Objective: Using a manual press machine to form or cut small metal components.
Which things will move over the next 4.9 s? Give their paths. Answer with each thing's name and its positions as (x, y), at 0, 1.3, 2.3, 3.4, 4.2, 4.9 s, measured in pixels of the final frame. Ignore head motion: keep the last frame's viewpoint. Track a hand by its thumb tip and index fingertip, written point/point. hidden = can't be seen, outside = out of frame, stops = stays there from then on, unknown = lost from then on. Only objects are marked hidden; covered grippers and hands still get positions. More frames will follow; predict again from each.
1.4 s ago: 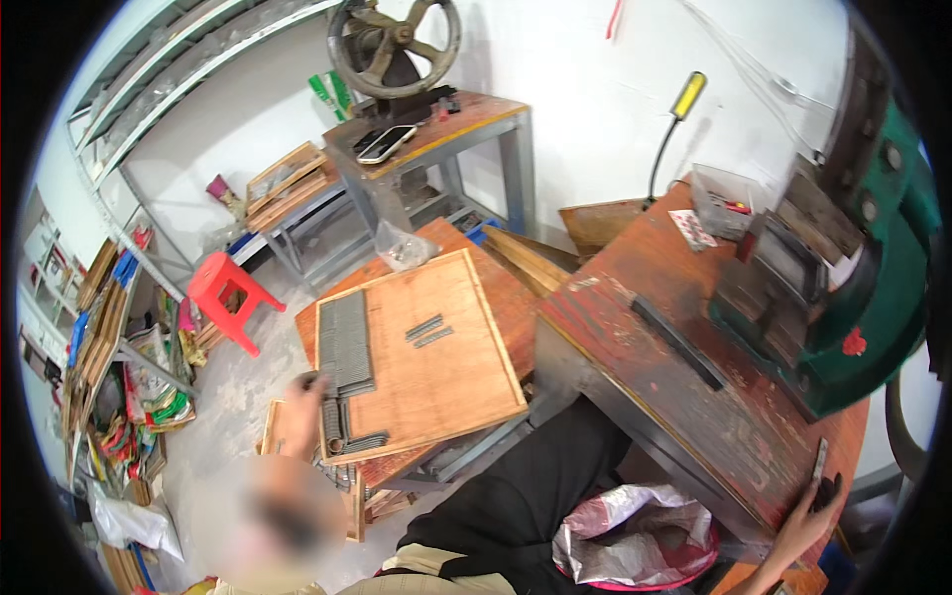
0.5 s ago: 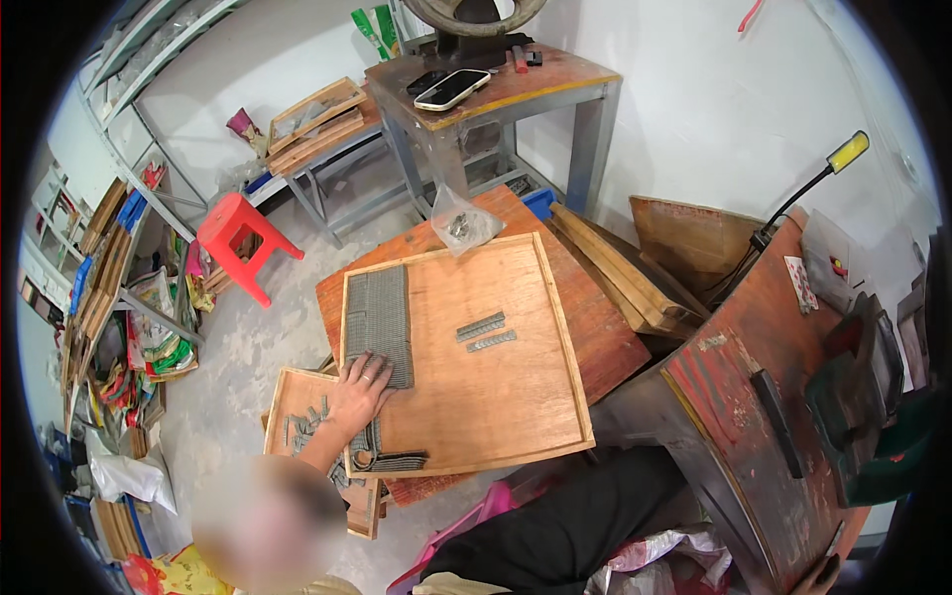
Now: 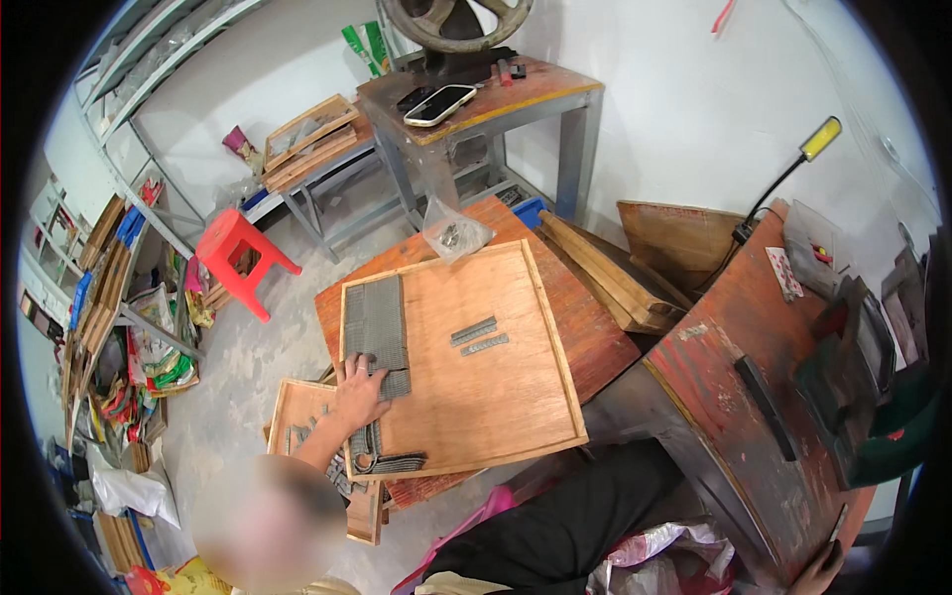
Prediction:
long flat dark bar: (766, 408) (766, 408) (766, 408) (842, 327) (842, 324) (839, 319)
bunch of grey ribbed metal strips: (387, 384) (793, 502) (867, 334) (876, 332) stops
left hand: (387, 404)/(383, 370) (749, 497)/(787, 458) (777, 354)/(783, 327) (843, 336)/(836, 289) (855, 333)/(842, 323) (850, 329)/(824, 297)
right hand: (833, 544)/(841, 543) (766, 517)/(802, 478) (869, 362)/(901, 343) unknown

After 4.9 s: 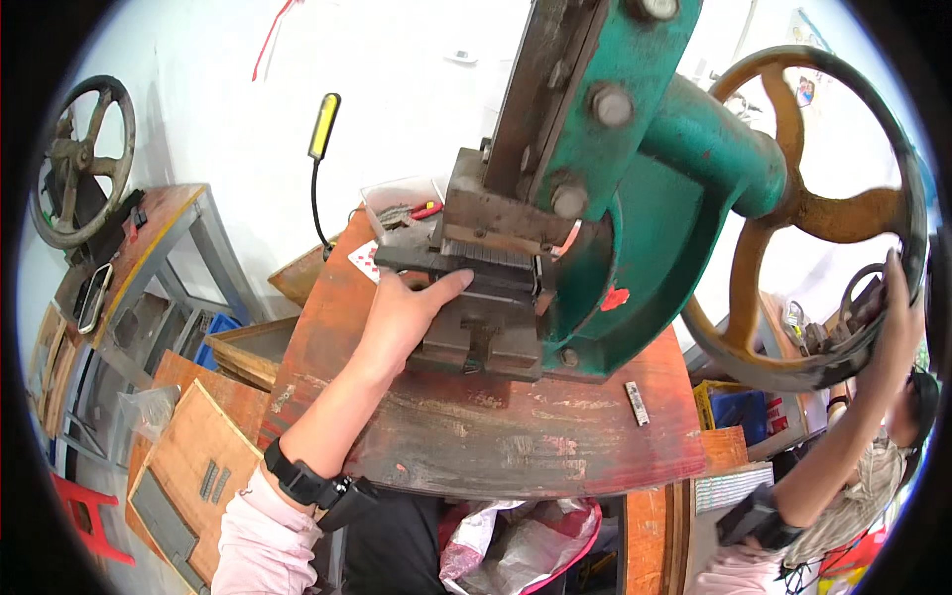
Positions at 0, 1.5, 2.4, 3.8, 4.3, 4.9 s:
long flat dark bar: (454, 269) (402, 422) stops
bunch of grey ribbed metal strips: (491, 251) (510, 271) (511, 272) hidden hidden hidden
small dark bundle of metal strips: hidden hidden hidden (627, 398) (644, 412) (627, 424)
left hand: (465, 273)/(430, 260) (504, 299)/(501, 252) (488, 308)/(486, 262) (408, 559)/(421, 551) (202, 552)/(188, 532) (210, 556)/(190, 541)
right hand: (889, 264)/(880, 276) (869, 117)/(880, 148) (873, 115)/(874, 138) (616, 393)/(629, 374) (629, 404)/(638, 386) (625, 418)/(625, 410)

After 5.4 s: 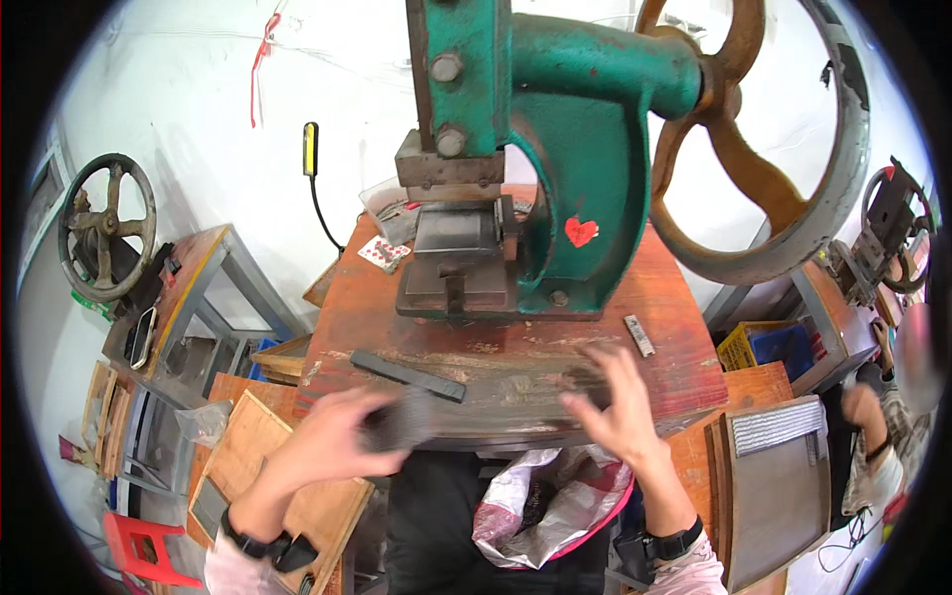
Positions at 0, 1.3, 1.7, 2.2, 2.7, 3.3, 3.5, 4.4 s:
long flat dark bar: (408, 375) (408, 375) (408, 375) (440, 241) stops
bunch of grey ribbed metal strips: (396, 424) (464, 219) stops
left hand: (394, 460)/(389, 403) (451, 234)/(403, 162) (403, 368)/(395, 328) (424, 258)/(411, 236) (437, 245)/(416, 220) (443, 248)/(419, 220) (444, 245)/(420, 217) (442, 249)/(390, 226)
right hand: (565, 398)/(587, 347) (478, 235)/(521, 178) (485, 234)/(524, 182) (495, 246)/(535, 193) (574, 372)/(587, 340) (468, 226)/(500, 195) (473, 222)/(505, 196) unknown

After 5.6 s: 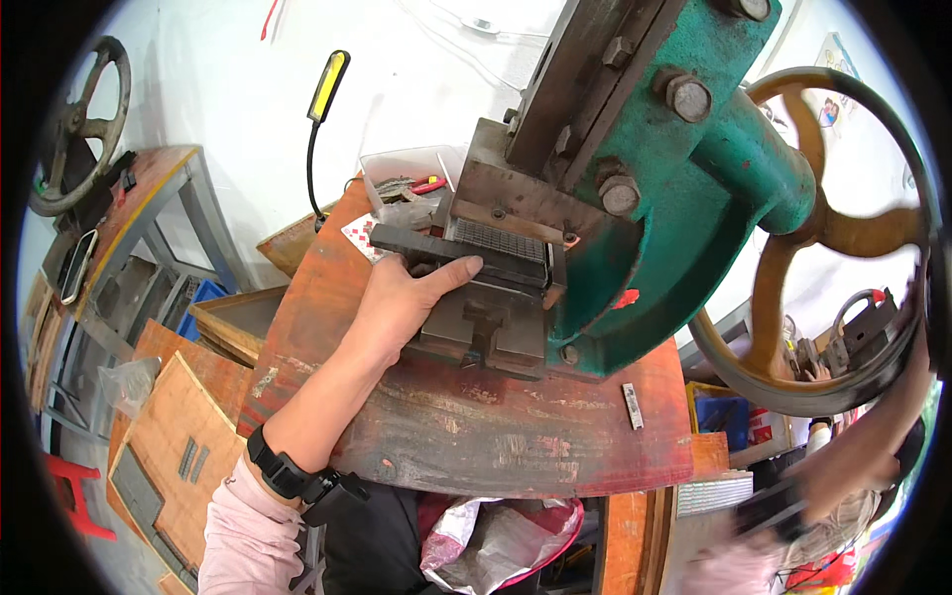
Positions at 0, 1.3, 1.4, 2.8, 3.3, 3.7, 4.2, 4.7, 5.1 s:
long flat dark bar: (458, 257) (386, 411) stops
bunch of grey ribbed metal strips: (498, 241) (507, 253) (508, 258) (519, 463) (516, 459) (518, 460) (515, 455) (526, 457) (520, 461)
left hand: (475, 263)/(459, 258) (480, 339)/(474, 251) (508, 308)/(504, 225) (497, 502)/(506, 405) (497, 497)/(503, 407) (497, 493)/(504, 409) (505, 484)/(510, 418) (519, 478)/(534, 435) (530, 460)/(528, 441)
right hand: (901, 295)/(891, 290) (901, 158)/(908, 171) (901, 162)/(908, 174) (834, 342)/(857, 321) (543, 484)/(553, 471) (600, 453)/(617, 442) (598, 448)/(608, 446) (614, 429)/(622, 430) (616, 429)/(624, 429)

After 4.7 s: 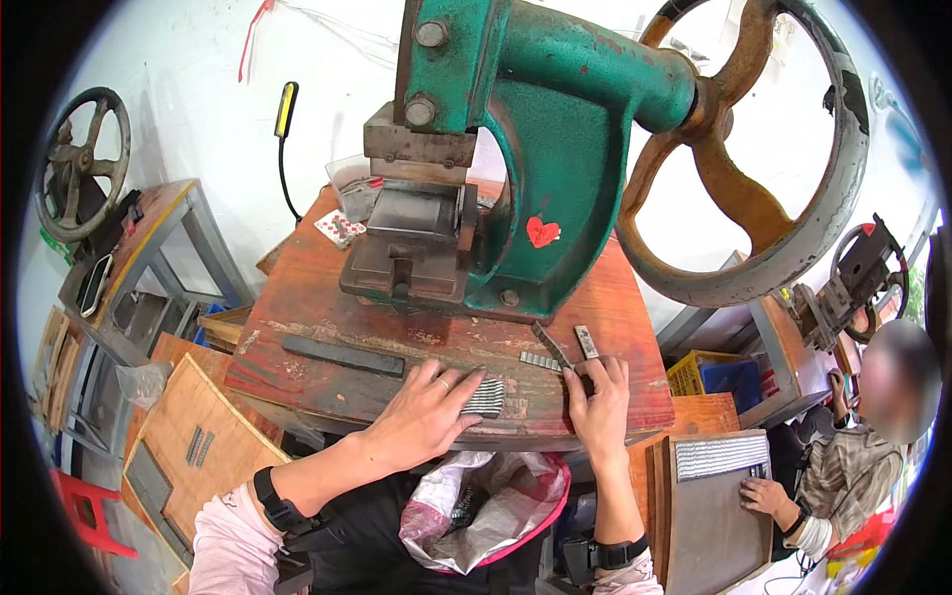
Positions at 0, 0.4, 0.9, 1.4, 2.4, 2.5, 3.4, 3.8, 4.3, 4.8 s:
bunch of grey ribbed metal strips: (473, 396) (460, 393) (444, 397) (485, 379) (420, 393) (420, 393) (352, 368) (271, 424) (256, 462) (208, 527)
left hand: (473, 422)/(479, 374) (465, 389)/(472, 378) (440, 381)/(460, 381) (492, 396)/(485, 361) (419, 391)/(405, 350) (418, 392)/(403, 350) (358, 377)/(337, 341) (280, 424)/(265, 401) (263, 462)/(258, 451) (212, 520)/(211, 517)
right hand: (573, 374)/(582, 374) (576, 373)/(585, 373) (577, 371)/(587, 372) (574, 347)/(588, 335) (469, 389)/(476, 373) (467, 392)/(474, 376) (421, 399)/(421, 378) (468, 524)/(468, 499) (461, 525)/(464, 513) (277, 485)/(271, 475)

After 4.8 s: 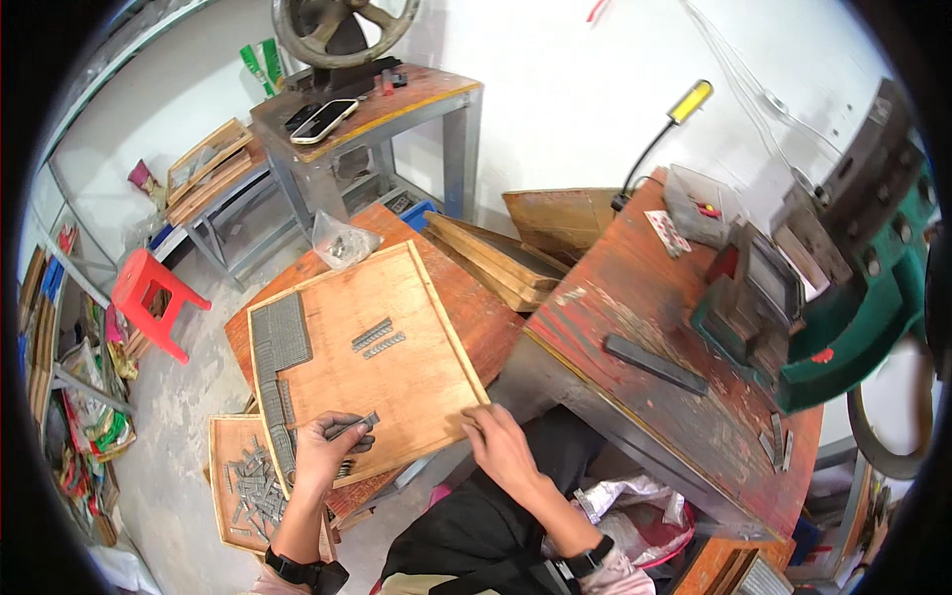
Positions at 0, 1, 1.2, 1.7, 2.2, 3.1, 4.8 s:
bunch of grey ribbed metal strips: (351, 428) (420, 426) (532, 453) (613, 525) (617, 535) (602, 515) (733, 451)
left hand: (363, 425)/(361, 420) (434, 428)/(432, 417) (549, 459)/(550, 451) (635, 540)/(638, 521) (626, 546)/(626, 525) (617, 529)/(610, 487) (724, 450)/(735, 438)
right hand: (468, 428)/(468, 416) (499, 430)/(500, 418) (570, 471)/(577, 458) (634, 540)/(642, 538) (637, 536)/(646, 527) (610, 551)/(627, 524) (766, 457)/(771, 444)

